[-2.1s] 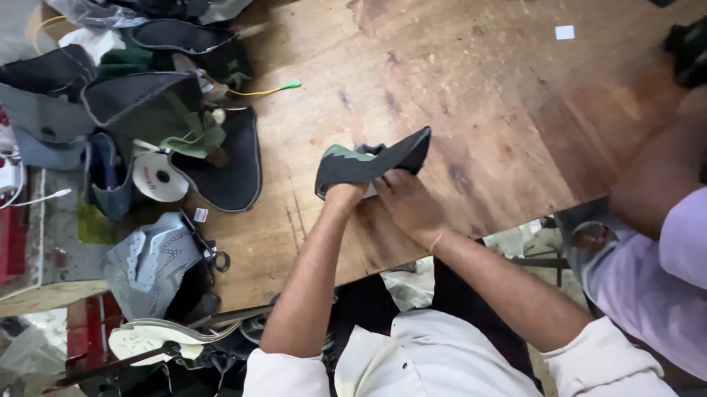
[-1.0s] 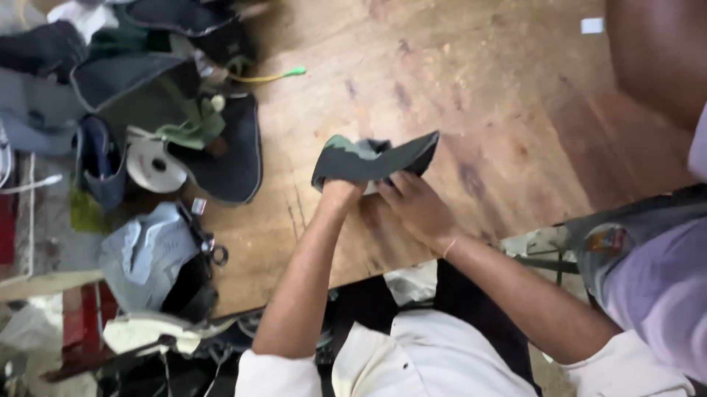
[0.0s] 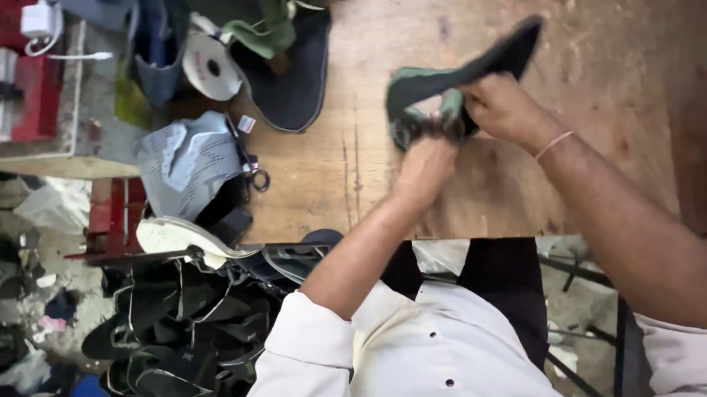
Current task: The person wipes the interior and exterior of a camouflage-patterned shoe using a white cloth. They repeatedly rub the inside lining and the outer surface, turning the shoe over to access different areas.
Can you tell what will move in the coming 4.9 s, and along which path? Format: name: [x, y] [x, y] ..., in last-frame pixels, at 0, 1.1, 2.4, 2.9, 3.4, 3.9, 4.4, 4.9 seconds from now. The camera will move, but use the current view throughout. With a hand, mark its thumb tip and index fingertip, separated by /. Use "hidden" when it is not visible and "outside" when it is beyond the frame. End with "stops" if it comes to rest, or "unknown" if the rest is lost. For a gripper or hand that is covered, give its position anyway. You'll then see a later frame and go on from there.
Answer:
dark shoe upper with green trim: [453, 88] [487, 97] [444, 111] [468, 110] [442, 100] [449, 108] [436, 116] [416, 121]
left hand: [446, 148]/[445, 135] [432, 100]/[445, 64] [444, 135]/[447, 131] [462, 136]/[467, 131] [448, 122]/[451, 117] [456, 132]/[454, 130] [437, 126]/[449, 93] [420, 120]/[424, 114]
right hand: [469, 102]/[454, 91] [437, 173]/[443, 125] [479, 131]/[483, 129] [471, 127]/[481, 114] [462, 125]/[470, 111] [474, 140]/[470, 130] [456, 168]/[467, 129] [449, 154]/[445, 127]

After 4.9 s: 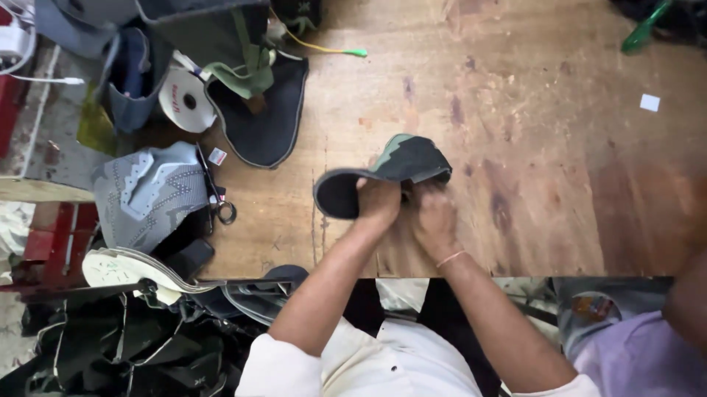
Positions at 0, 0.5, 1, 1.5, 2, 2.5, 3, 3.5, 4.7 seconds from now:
dark shoe upper with green trim: [387, 171] [383, 166] [385, 161] [396, 170] [410, 152] [446, 192] [426, 202] [435, 190] [482, 164]
left hand: [391, 170]/[394, 165] [391, 169]/[395, 161] [393, 195]/[394, 176] [387, 196]/[385, 166] [408, 262]/[406, 244] [430, 271]/[427, 271] [415, 218]/[428, 189] [437, 205]/[442, 176] [468, 226]/[449, 215]
right hand: [416, 203]/[413, 179] [423, 208]/[421, 199] [407, 205]/[405, 185] [411, 199]/[411, 183] [419, 169]/[410, 162] [401, 234]/[410, 193] [427, 226]/[427, 189] [420, 223]/[423, 190] [491, 196]/[477, 183]

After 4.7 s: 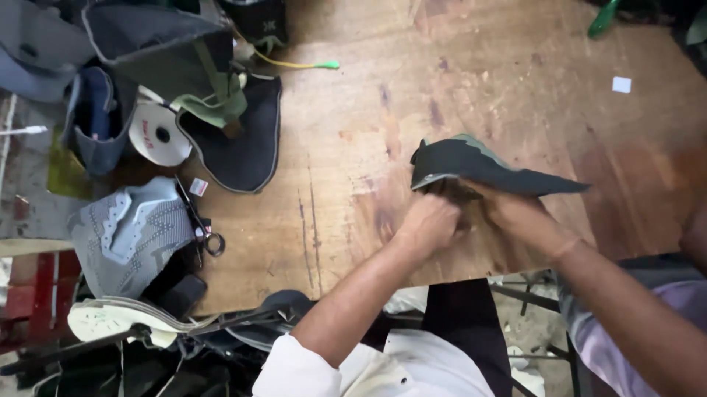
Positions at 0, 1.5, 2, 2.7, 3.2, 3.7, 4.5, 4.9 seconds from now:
dark shoe upper with green trim: [475, 168] outside [87, 378] hidden hidden hidden hidden hidden
dark shoe upper with green trim: [168, 57] [168, 57] [168, 57] [412, 188] [456, 201] [455, 203] [456, 247] [458, 239]
white cloth piece: hidden hidden hidden [413, 210] [460, 232] [427, 204] [424, 228] [430, 219]
left hand: [469, 233]/[447, 223] outside [170, 340]/[137, 367] [360, 220]/[360, 201] [426, 219]/[447, 188] [413, 244]/[433, 216] [423, 191]/[435, 159] [445, 181]/[432, 169]
right hand: [488, 199]/[472, 186] [520, 186]/[492, 181] [335, 190]/[329, 150] [437, 246]/[432, 235] [480, 215]/[488, 198] [429, 236]/[431, 207] [431, 239]/[443, 194] [426, 247]/[435, 198]

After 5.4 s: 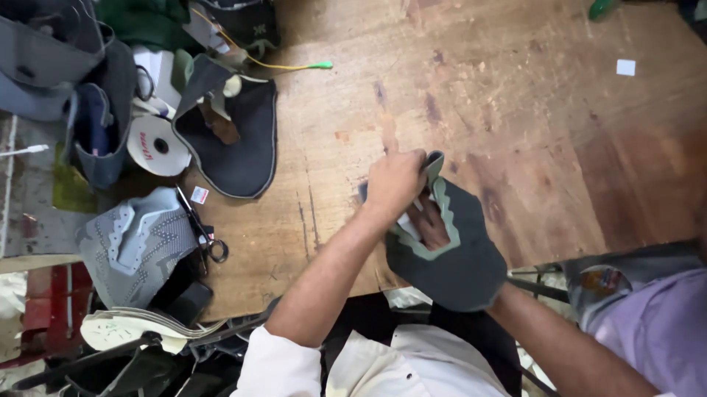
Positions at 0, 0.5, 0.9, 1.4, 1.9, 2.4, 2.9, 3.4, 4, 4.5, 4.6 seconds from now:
dark shoe upper with green trim: [444, 237] [422, 203] [380, 175] [362, 163] [354, 162] [382, 182] [358, 160] [349, 164] [346, 154] [362, 173] [367, 173]
white cloth piece: [411, 221] [394, 198] [391, 210] [389, 222] [377, 213] [375, 216] [374, 218] [374, 220] [376, 218] [375, 237] [373, 237]
left hand: [426, 167]/[419, 167] [383, 190]/[379, 186] [412, 195]/[407, 197] [388, 173]/[386, 173] [366, 188]/[370, 185] [394, 217]/[391, 214] [385, 198]/[378, 194] [385, 201]/[376, 191] [374, 183]/[372, 182] [396, 223]/[400, 199] [396, 229]/[400, 205]
right hand: [407, 252]/[407, 210] [393, 230]/[389, 197] [386, 238]/[390, 213] [380, 241]/[386, 208] [372, 232]/[381, 199] [385, 238]/[395, 224] [371, 233]/[391, 207] [373, 253]/[389, 204] [373, 275]/[380, 201] [368, 267]/[391, 201] [366, 267]/[389, 205]

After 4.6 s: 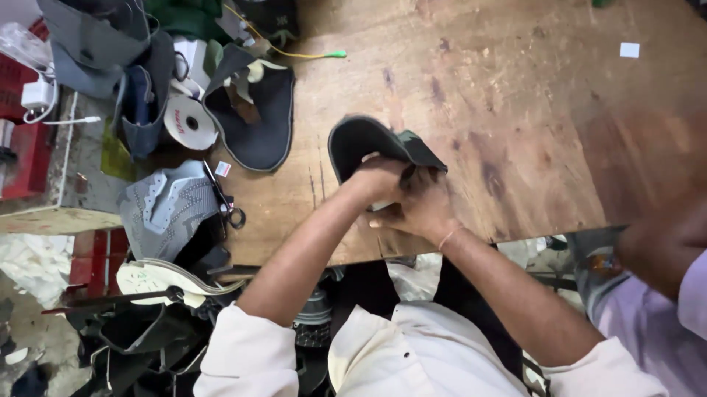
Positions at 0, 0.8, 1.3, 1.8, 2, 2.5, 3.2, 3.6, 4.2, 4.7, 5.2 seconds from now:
dark shoe upper with green trim: [381, 152] [350, 135] [380, 159] [384, 165] [394, 174] [384, 172] [366, 133] [360, 131] [358, 131] [364, 153] [374, 142]
white cloth piece: [381, 204] [373, 179] [372, 172] [370, 183] [369, 173] [361, 173] [365, 176] [368, 178] [371, 176] [379, 179] hidden
left hand: [403, 197]/[408, 176] [374, 148]/[371, 145] [365, 189]/[322, 180] [347, 192]/[335, 176] [359, 213]/[358, 192] [346, 214]/[342, 198] [381, 170]/[382, 168] [373, 157]/[382, 151] [365, 148]/[367, 147] [378, 193]/[368, 172] [395, 167]/[398, 161]
right hand: [373, 229]/[397, 174] [374, 184]/[384, 174] [368, 187]/[385, 168] [362, 189]/[379, 157] [372, 198]/[371, 173] [358, 195]/[356, 168] [375, 195]/[380, 171] [368, 194]/[376, 157] [367, 191]/[375, 155] [376, 193]/[383, 167] [376, 199]/[390, 181]

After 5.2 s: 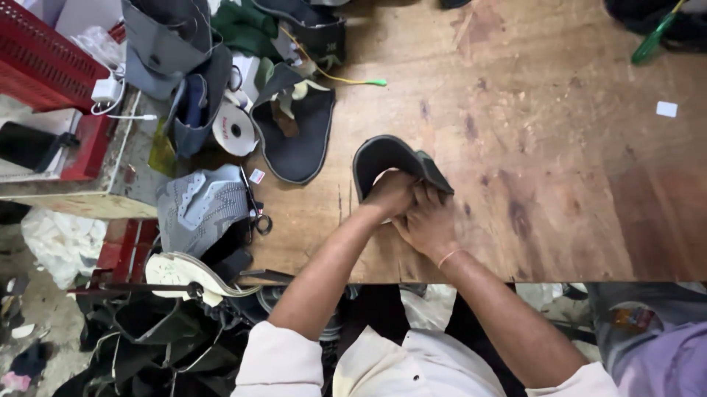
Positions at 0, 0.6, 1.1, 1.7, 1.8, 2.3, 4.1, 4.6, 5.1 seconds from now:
dark shoe upper with green trim: [398, 168] [399, 176] [404, 181] [402, 168] [409, 172] [407, 191] [414, 226] [413, 209] [403, 186]
left hand: [415, 193]/[417, 188] [419, 194]/[413, 194] [416, 192]/[413, 196] [419, 185]/[416, 187] [424, 189]/[420, 193] [411, 199]/[420, 194] [410, 238]/[407, 206] [431, 223]/[424, 193] [425, 205]/[414, 180]

